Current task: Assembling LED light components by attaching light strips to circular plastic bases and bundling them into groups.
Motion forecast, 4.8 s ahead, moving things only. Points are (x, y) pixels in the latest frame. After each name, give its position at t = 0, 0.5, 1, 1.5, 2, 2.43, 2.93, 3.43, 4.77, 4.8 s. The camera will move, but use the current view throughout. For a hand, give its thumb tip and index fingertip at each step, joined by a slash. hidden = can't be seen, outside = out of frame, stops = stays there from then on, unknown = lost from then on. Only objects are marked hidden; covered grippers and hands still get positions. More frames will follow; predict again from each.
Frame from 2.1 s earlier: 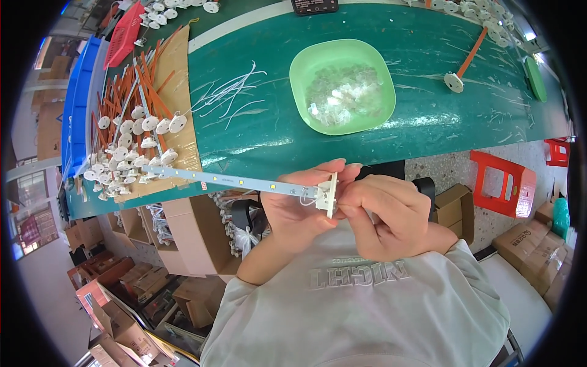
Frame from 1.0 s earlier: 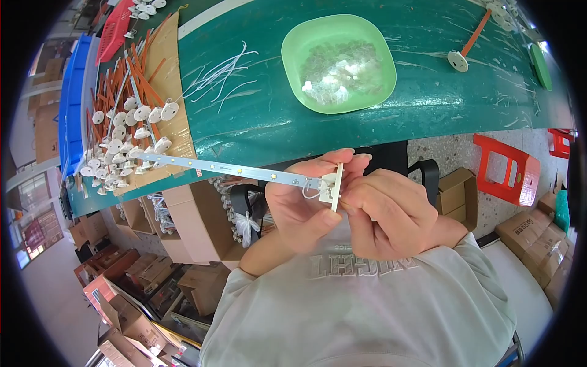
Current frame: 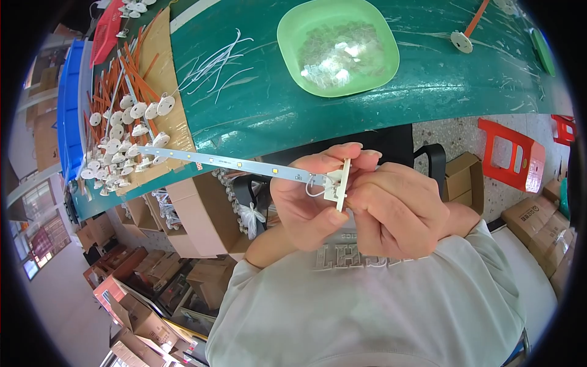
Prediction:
LED strip with round white base: (269, 170) (268, 185) (275, 209) (264, 205) (270, 219) (276, 223) (278, 231) (251, 229) (266, 267) (266, 267)
small clear plastic piece: hidden (323, 216) hidden hidden hidden hidden hidden hidden (312, 278) (310, 279)
left hand: (342, 226)/(330, 165) (302, 253)/(268, 186) (280, 260)/(256, 200) (313, 270)/(274, 224) (325, 276)/(295, 237) (329, 284)/(307, 241) (334, 287)/(310, 244) (231, 291)/(219, 213) (250, 309)/(226, 258) (250, 309)/(227, 257)
right hand: (362, 187)/(361, 186) (341, 201)/(344, 203) (329, 223)/(342, 221) (322, 214)/(334, 231) (318, 229)/(346, 224) (336, 246)/(359, 244) (339, 243)/(353, 244) (365, 218)/(362, 209) (322, 262)/(335, 270) (322, 263)/(335, 270)

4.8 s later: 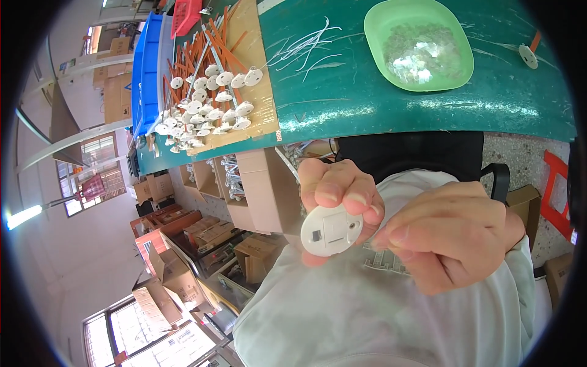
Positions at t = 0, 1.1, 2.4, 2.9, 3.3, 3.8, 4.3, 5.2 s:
LED strip with round white base: (328, 229) (341, 232) (278, 156) (252, 126) (247, 123) (248, 121) (249, 121) (262, 131)
left hand: (298, 270)/(296, 208) (341, 282)/(323, 223) (369, 144)/(341, 114) (301, 94)/(282, 83) (297, 95)/(280, 83) (300, 94)/(282, 83) (298, 95)/(280, 82) (324, 121)/(298, 99)
right hand: (382, 234)/(394, 238) (369, 237)/(395, 242) (440, 125)/(440, 118) (514, 79)/(511, 69) (427, 32)/(423, 27) (439, 58)/(439, 48) (432, 29)/(428, 27) (452, 61)/(451, 52)

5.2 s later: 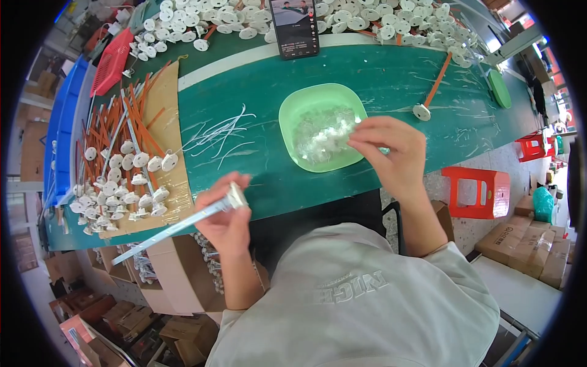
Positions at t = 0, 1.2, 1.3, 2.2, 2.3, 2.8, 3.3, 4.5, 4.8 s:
LED strip with round white base: (191, 220) (297, 249) (298, 250) (277, 238) (278, 236) (283, 246) (285, 256) (294, 248) (290, 243)
left hand: (246, 207)/(221, 188) (315, 268)/(335, 262) (317, 276)/(329, 256) (324, 267)/(296, 237) (322, 270)/(296, 236) (339, 280)/(315, 237) (348, 287)/(326, 243) (331, 295)/(314, 256) (322, 298)/(304, 257)
right hand: (356, 140)/(356, 134) (346, 218)/(351, 214) (350, 218)/(356, 214) (345, 236)/(350, 236) (346, 236)/(352, 237) (349, 238)/(354, 235) (352, 243)/(357, 240) (343, 255)/(360, 250) (341, 258)/(357, 246)

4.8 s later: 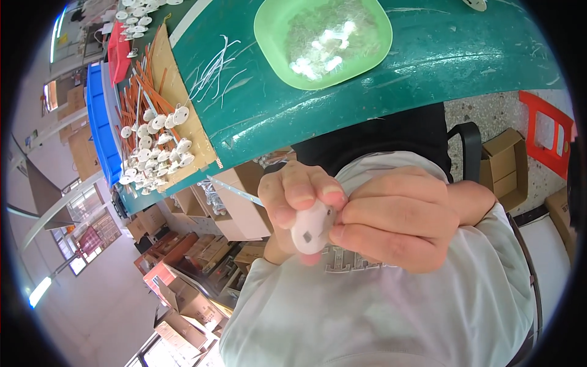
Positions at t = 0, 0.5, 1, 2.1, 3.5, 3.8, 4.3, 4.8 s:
LED strip with round white base: (259, 201) (261, 193) (274, 200) (272, 196) (294, 276) stops
left hand: (303, 270)/(265, 224) (307, 259)/(271, 214) (323, 256)/(299, 217) (297, 258)/(300, 165) (371, 261)/(349, 258) (368, 261)/(351, 258) (365, 260)/(344, 258) (368, 262)/(349, 259)
right hand: (324, 227)/(342, 219) (323, 212)/(343, 203) (332, 208)/(342, 201) (338, 207)/(338, 204) (380, 251)/(383, 245) (383, 251)/(385, 247) (376, 258)/(374, 252) (369, 254)/(373, 253)

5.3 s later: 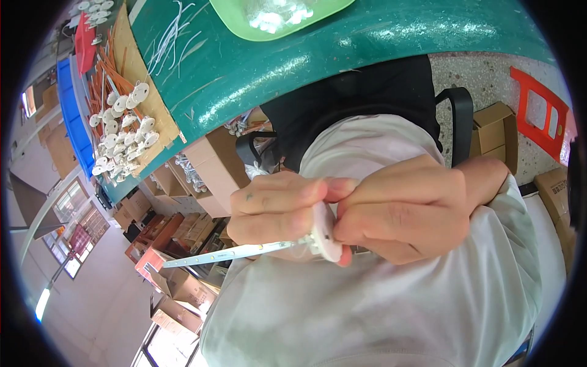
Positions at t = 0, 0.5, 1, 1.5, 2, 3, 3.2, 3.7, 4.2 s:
LED strip with round white base: (266, 248) (264, 237) (267, 244) (267, 256) (267, 244) (261, 230) (264, 230) (266, 240) (270, 243)
left hand: (347, 249)/(297, 222) (345, 245)/(295, 204) (346, 249)/(309, 217) (347, 252)/(324, 224) (349, 236)/(309, 214) (343, 243)/(300, 190) (342, 237)/(305, 183) (353, 246)/(304, 205) (329, 227)/(308, 211)
right hand: (340, 225)/(340, 220) (341, 224)/(344, 210) (355, 219)/(354, 217) (357, 228)/(354, 222) (348, 221)/(348, 219) (347, 212)/(346, 204) (347, 207)/(345, 200) (348, 219)/(348, 219) (353, 213)/(350, 219)

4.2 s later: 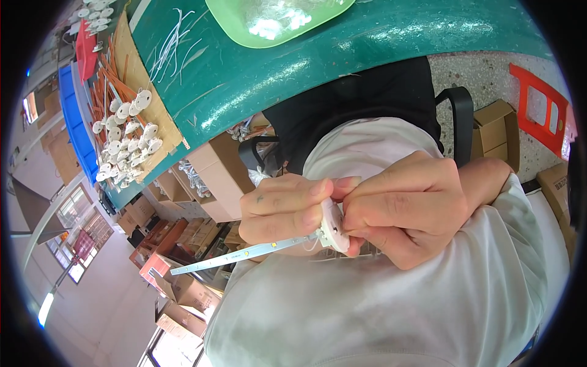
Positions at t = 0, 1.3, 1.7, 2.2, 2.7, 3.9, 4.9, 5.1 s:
LED strip with round white base: (271, 247) (261, 219) (243, 203) (242, 193) (247, 201) (235, 213) (194, 100) (213, 92)
small clear plastic piece: hidden (332, 201) (307, 191) hidden hidden (336, 176) hidden hidden
left hand: (330, 230)/(308, 215) (345, 226)/(296, 169) (325, 235)/(250, 165) (313, 225)/(273, 140) (326, 213)/(275, 154) (227, 258)/(199, 193) (229, 83)/(207, 64) (250, 79)/(228, 59)
right hand: (353, 216)/(349, 222) (347, 186)/(340, 196) (328, 182)/(320, 184) (323, 176)/(314, 170) (330, 179)/(324, 175) (355, 167)/(343, 165) outside outside

